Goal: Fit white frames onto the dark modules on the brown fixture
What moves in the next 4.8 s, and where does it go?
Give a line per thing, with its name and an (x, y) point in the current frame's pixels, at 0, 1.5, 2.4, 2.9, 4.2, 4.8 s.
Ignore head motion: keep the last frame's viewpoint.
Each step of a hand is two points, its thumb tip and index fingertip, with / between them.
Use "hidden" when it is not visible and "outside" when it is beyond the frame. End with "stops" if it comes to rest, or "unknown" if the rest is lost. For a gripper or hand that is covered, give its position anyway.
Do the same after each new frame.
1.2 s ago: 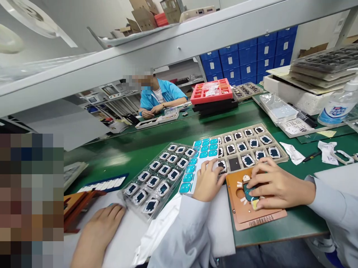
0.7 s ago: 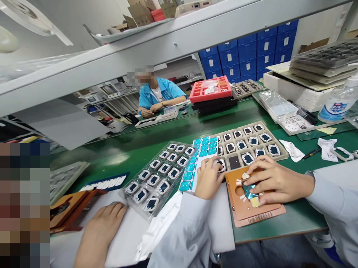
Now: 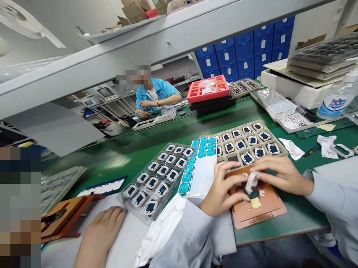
white plastic frame: (252, 182) (254, 172) (249, 187) (254, 186) hidden (232, 160)
dark teal adhesive piece: (253, 193) (252, 191) (250, 188) (253, 187) hidden (232, 161)
left hand: (251, 200)/(248, 180) (255, 217)/(255, 195) (253, 200)/(245, 180) (262, 212)/(255, 170) unknown
right hand: (257, 173)/(250, 173) (257, 182)/(256, 173) (256, 195)/(252, 189) (256, 199)/(258, 178) (250, 190)/(243, 163) (249, 168)/(250, 157)

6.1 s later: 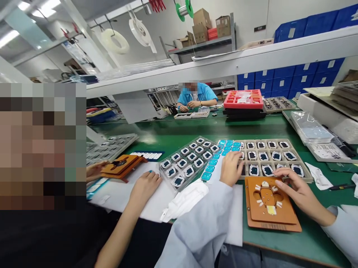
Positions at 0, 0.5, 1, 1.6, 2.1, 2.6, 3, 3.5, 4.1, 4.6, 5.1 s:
white plastic frame: (284, 144) (284, 144) (284, 144) (284, 144) (284, 144) (284, 144) (284, 144) (281, 144) (279, 195) (272, 194) (267, 194)
dark teal adhesive piece: hidden hidden hidden (267, 181) (267, 195) (269, 194) (270, 195) (266, 196) stops
white sheet of teal stickers: (229, 155) (238, 155) (254, 162) (242, 156) (222, 158) (223, 163) stops
left hand: (243, 163)/(244, 157) (236, 163)/(235, 151) (252, 169)/(259, 165) (241, 163)/(244, 151) (240, 164)/(243, 160) (267, 205)/(267, 202) (268, 215)/(273, 205) (267, 212)/(271, 203) (267, 211)/(271, 201) (271, 206)/(264, 182) (272, 208)/(264, 184)
right hand: (277, 181)/(273, 177) (277, 180)/(275, 176) (279, 176)/(276, 168) (277, 185)/(270, 188) (277, 201)/(271, 204) (278, 203)/(269, 205) (286, 146)/(286, 142) (277, 143)/(277, 141) (285, 203)/(279, 189) (278, 202)/(273, 192) (274, 202)/(268, 192)

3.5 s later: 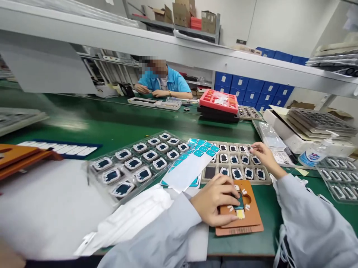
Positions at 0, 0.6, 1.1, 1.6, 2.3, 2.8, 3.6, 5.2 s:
white plastic frame: (251, 150) (248, 196) (244, 195) (239, 195) (241, 197) (248, 192) (258, 148) hidden
dark teal adhesive piece: (238, 201) (239, 197) (240, 194) (240, 194) (242, 196) (247, 193) hidden hidden
white sheet of teal stickers: (191, 167) (191, 167) (191, 167) (191, 167) (191, 167) (191, 167) (196, 159) (213, 162)
left hand: (238, 217)/(242, 207) (237, 217)/(242, 206) (242, 211)/(238, 186) (242, 212)/(237, 188) (243, 224)/(245, 183) (247, 212)/(245, 188) (207, 165)/(200, 156) (215, 166)/(213, 161)
right hand: (249, 148)/(248, 147) (254, 206)/(250, 193) (248, 206)/(245, 196) (244, 206)/(240, 197) (244, 207)/(246, 194) (244, 206)/(248, 181) (254, 153)/(257, 145) unknown

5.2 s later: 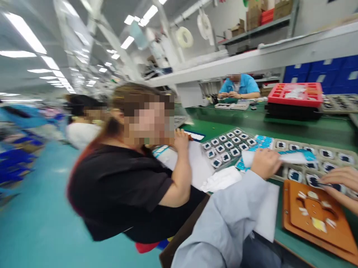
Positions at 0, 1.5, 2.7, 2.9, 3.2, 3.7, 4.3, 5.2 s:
white plastic frame: (326, 153) (323, 152) (336, 198) (336, 197) (335, 200) (317, 201) (319, 201) (327, 192)
white sheet of teal stickers: (280, 158) (263, 157) stops
left hand: (282, 163)/(279, 158) (308, 234)/(314, 214) (311, 233)/(319, 214) (310, 228)/(318, 214) (315, 225)/(319, 197) (313, 219)/(309, 194) (315, 224)/(311, 195) (311, 216)/(306, 201)

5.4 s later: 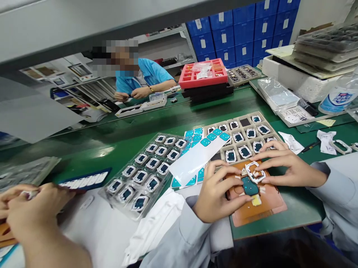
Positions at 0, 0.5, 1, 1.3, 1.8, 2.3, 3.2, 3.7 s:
white plastic frame: (255, 172) (249, 184) (250, 184) (249, 184) (250, 185) (257, 184) (257, 187) (250, 184)
left hand: (253, 198)/(243, 185) (255, 202)/(243, 176) (254, 200)/(245, 177) (253, 198)/(244, 177) (258, 213)/(253, 183) (265, 207)/(253, 184) (259, 203)/(255, 173) (259, 205)/(246, 173)
right hand: (261, 180)/(254, 173) (255, 198)/(253, 186) (257, 197)/(252, 185) (257, 196)/(252, 184) (257, 193)/(255, 180) (259, 199)/(257, 171) (267, 201)/(251, 184) (262, 192)/(255, 182)

